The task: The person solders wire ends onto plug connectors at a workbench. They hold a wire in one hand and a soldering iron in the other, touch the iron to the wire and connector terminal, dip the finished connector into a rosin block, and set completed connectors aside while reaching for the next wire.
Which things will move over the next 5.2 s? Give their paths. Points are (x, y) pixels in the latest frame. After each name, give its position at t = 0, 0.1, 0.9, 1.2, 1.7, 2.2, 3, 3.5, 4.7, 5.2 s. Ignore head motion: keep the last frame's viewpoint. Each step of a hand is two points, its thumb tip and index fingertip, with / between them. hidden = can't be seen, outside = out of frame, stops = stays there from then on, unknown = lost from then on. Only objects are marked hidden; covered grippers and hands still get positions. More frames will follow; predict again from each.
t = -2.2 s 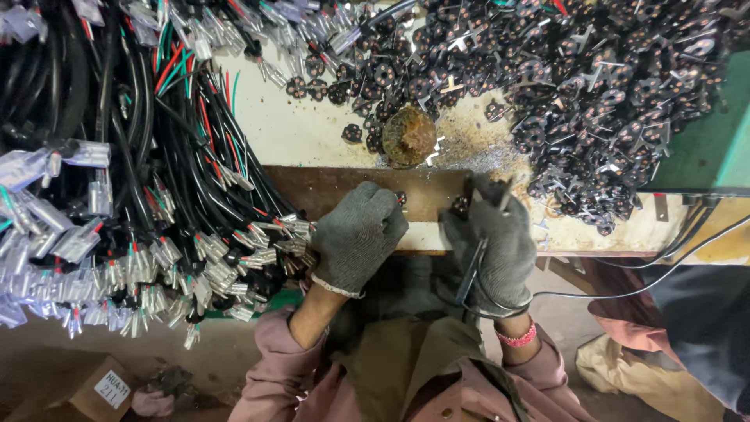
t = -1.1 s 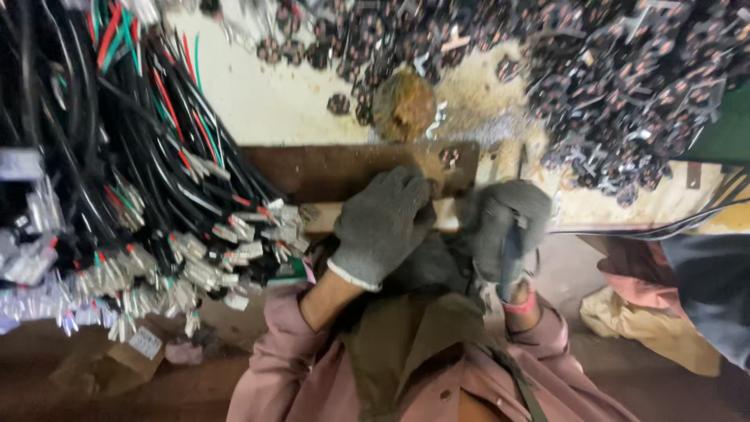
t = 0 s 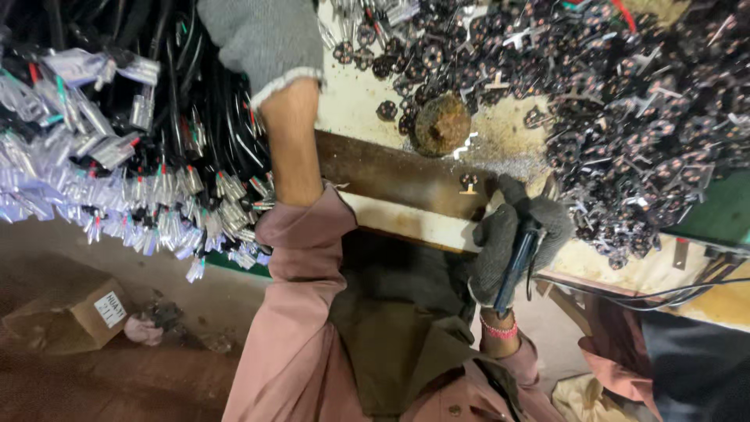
blue-handled soldering iron: (524, 249) (521, 246) (570, 293) (546, 294) (496, 269) (476, 271) (493, 272) (502, 272) (506, 269) (494, 246)
black cable with red and green leads: hidden hidden hidden (433, 221) (437, 230) (428, 222) (430, 243) (447, 246) (442, 245) (442, 153)
left hand: (331, 27)/outside (319, 22)/outside (406, 294)/(419, 242) (418, 232)/(420, 226) (421, 238)/(428, 218) (410, 233)/(414, 224) (429, 252)/(430, 240) (434, 251)/(436, 240) (435, 249)/(435, 239) (438, 167)/(430, 152)
right hand: (504, 207)/(517, 195) (504, 209)/(523, 204) (517, 246)/(521, 234) (481, 242)/(503, 233) (442, 244)/(465, 232) (433, 248)/(449, 231) (444, 244)/(455, 231) (456, 246)/(483, 242) (452, 253)/(473, 231) (461, 203)/(477, 209)

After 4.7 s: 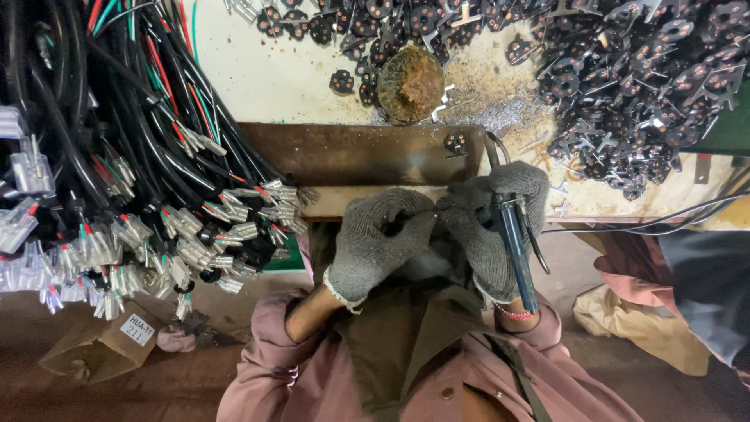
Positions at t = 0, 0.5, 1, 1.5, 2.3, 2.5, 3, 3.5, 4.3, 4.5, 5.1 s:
blue-handled soldering iron: (509, 223) (491, 205) (471, 211) (483, 239) (481, 243) (480, 242) (483, 246) (479, 241) (488, 247) (549, 248) (478, 215)
round black connector with metal tab: (456, 143) (448, 154) (428, 161) (428, 163) (429, 163) (428, 162) (428, 164) (429, 162) (428, 165) (416, 171) (432, 172)
black cable with red and green leads: (435, 212) (412, 114) (414, 167) (419, 170) (422, 169) (422, 168) hidden hidden hidden hidden hidden
left hand: (428, 221)/(426, 209) (410, 131)/(397, 117) (410, 182)/(406, 173) (416, 180)/(413, 169) (426, 182)/(422, 171) (425, 183)/(421, 169) (423, 188)/(418, 172) (426, 195)/(420, 175) (423, 190)/(415, 182) (412, 187)/(406, 185) (435, 193)/(422, 177)
right hand: (447, 217)/(466, 189) (447, 164)/(465, 166) (428, 195)/(450, 162) (448, 235)/(466, 205) (452, 231)/(467, 211) (453, 230)/(466, 210) (452, 225)/(462, 213) (447, 226)/(459, 209) (453, 220)/(467, 216) (502, 212)/(520, 208) (449, 179)/(460, 175)

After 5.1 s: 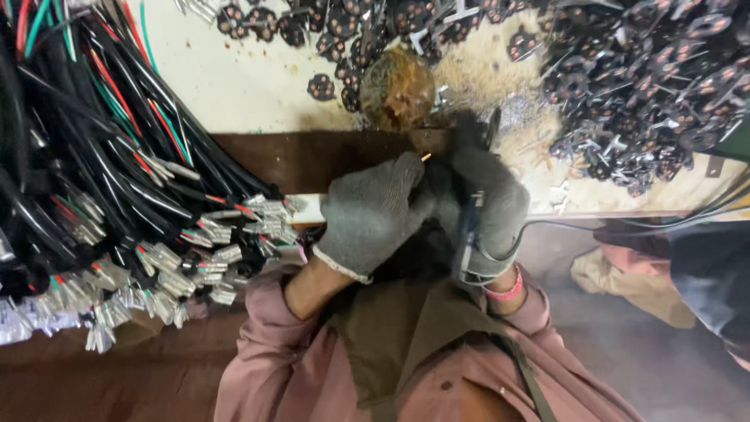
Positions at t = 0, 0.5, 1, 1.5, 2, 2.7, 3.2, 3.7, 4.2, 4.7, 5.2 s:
blue-handled soldering iron: (475, 209) (483, 239) (505, 232) (497, 222) (510, 222) (482, 208) (503, 164) (509, 169) (491, 195) (481, 208) (487, 244)
round black connector with metal tab: (427, 164) (434, 158) (429, 163) (415, 150) (421, 155) (398, 154) hidden hidden hidden hidden (428, 165)
black cable with red and green leads: hidden (428, 167) (422, 183) (414, 198) (425, 192) (411, 194) (454, 124) (455, 111) (441, 169) (425, 164) (422, 172)
left hand: (429, 188)/(415, 172) (432, 179)/(423, 167) (415, 213)/(415, 199) (409, 217)/(407, 203) (407, 200)/(401, 192) (400, 205)/(399, 194) (431, 113)/(445, 85) (457, 115)/(444, 77) (412, 188)/(417, 166) (418, 177)/(411, 163) (415, 174)/(410, 167)
right hand: (445, 170)/(457, 165) (467, 217)/(472, 199) (479, 214)/(479, 196) (441, 220)/(455, 191) (456, 196)/(504, 185) (433, 177)/(453, 170) (439, 142)/(479, 127) (437, 152)/(476, 127) (435, 171)/(462, 150) (432, 177)/(437, 146) (446, 215)/(454, 191)

